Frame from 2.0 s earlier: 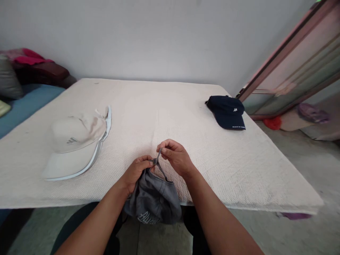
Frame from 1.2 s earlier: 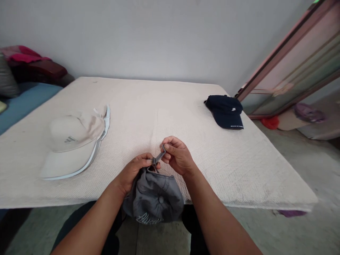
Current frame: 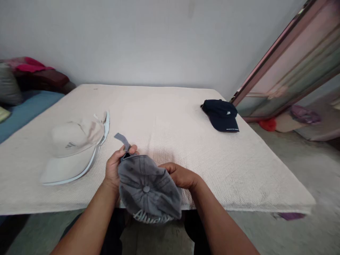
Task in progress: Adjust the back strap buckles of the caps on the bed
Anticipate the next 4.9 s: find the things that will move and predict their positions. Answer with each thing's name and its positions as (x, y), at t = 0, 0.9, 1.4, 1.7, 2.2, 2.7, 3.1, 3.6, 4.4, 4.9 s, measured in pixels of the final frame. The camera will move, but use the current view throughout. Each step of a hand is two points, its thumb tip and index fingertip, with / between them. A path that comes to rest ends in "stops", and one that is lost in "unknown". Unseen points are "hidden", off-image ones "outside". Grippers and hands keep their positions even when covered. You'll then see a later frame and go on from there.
gray cap with white lettering: (148, 190) (167, 197) (167, 197) (168, 197) (166, 197) stops
left hand: (128, 151)/(130, 152) (164, 165)/(163, 165) (164, 163)/(162, 164) (165, 164)/(162, 164) (162, 165)/(160, 165) (163, 167)/(161, 169) (163, 167)/(161, 169) (163, 168)/(162, 170) (161, 167)/(160, 167) (160, 166)/(157, 167)
right hand: (160, 181)/(157, 180) (170, 154)/(167, 152) (170, 158)/(169, 159) (170, 156)/(166, 154) (165, 162)/(167, 163) (165, 168)/(166, 167) (164, 167)/(165, 166) (164, 166)/(165, 166) (164, 166)/(164, 166) (162, 171)/(160, 165)

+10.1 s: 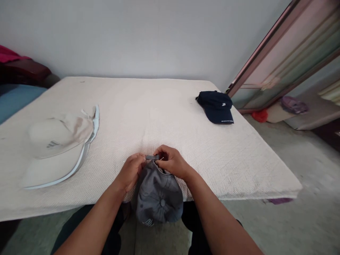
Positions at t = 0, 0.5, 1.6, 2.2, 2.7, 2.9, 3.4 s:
gray cap with white lettering: (158, 196) (159, 196) (159, 198) (160, 195) (160, 183) (160, 186) (162, 187)
left hand: (148, 158)/(147, 161) (150, 159)/(148, 163) (153, 158)/(156, 170) (151, 159)/(156, 167) (143, 153)/(150, 151) (143, 155)/(150, 151) (147, 157)/(155, 157)
right hand: (158, 162)/(155, 157) (156, 165)/(154, 160) (165, 159)/(165, 154) (169, 150)/(171, 148) (175, 140)/(173, 141) (174, 145)/(172, 142) (178, 141)/(177, 137)

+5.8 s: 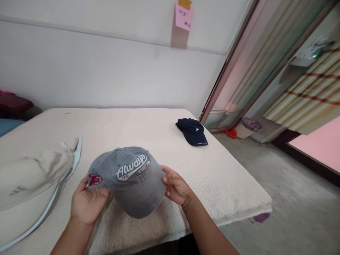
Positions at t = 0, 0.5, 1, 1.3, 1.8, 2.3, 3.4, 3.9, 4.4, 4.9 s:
gray cap with white lettering: (129, 177) (146, 168) (166, 122) (171, 130) (170, 134) stops
beige Adidas cap: (27, 190) (27, 190) (27, 190) (27, 190) (27, 190) (27, 190) (27, 190) outside outside (120, 188)
left hand: (92, 175)/(97, 164) (115, 176)/(123, 172) (118, 178)/(123, 174) (118, 179)/(122, 175) (119, 180)/(122, 176) (102, 186)/(100, 184) (23, 239)/(18, 239) (18, 204)/(20, 201) (63, 198)/(71, 191) (112, 219)/(116, 199)
right hand: (163, 179)/(157, 168) (174, 172)/(168, 161) (183, 133)/(183, 126) (181, 138)/(184, 136) (184, 141)/(183, 141) (176, 159)/(179, 157) (131, 181)/(131, 179) (128, 186)/(125, 183) (119, 181)/(118, 185) (145, 162)/(137, 162)

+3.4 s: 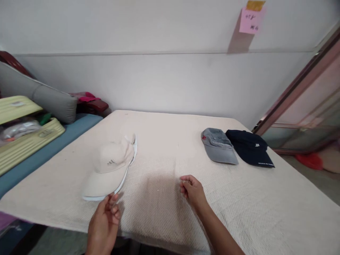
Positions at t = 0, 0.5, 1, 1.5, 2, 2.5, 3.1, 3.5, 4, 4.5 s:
beige Adidas cap: (110, 165) (109, 157) (133, 152) (176, 184) (167, 212) (172, 231) (170, 232) (170, 233) (173, 237) (175, 241)
left hand: (113, 197)/(112, 196) (113, 172)/(114, 170) (143, 177)/(144, 174) (174, 210)/(171, 193) (150, 181)/(158, 178) (160, 211)/(165, 200) (164, 201)/(167, 190) (166, 188)/(167, 189) (177, 196)/(180, 192) (179, 197)/(181, 193)
right hand: (182, 181)/(181, 179) (179, 185)/(177, 182) (176, 177)/(173, 181) (201, 167)/(192, 165) (198, 197)/(189, 190) (201, 195)/(191, 190) (193, 181)/(186, 188) (191, 179)/(182, 186) (184, 186)/(183, 187) (181, 191)/(183, 193)

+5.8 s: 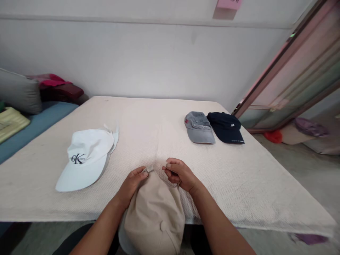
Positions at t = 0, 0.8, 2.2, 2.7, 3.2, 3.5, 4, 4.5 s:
left hand: (149, 172)/(152, 170) (150, 172)/(152, 170) (152, 174)/(155, 172) (153, 174)/(155, 174) (153, 174)/(154, 176) (153, 175)/(154, 176) stops
right hand: (166, 165)/(171, 169) (162, 169)/(162, 175) (162, 172)/(161, 175) (163, 171)/(167, 177) (161, 173)/(165, 179) (161, 175)/(165, 180) stops

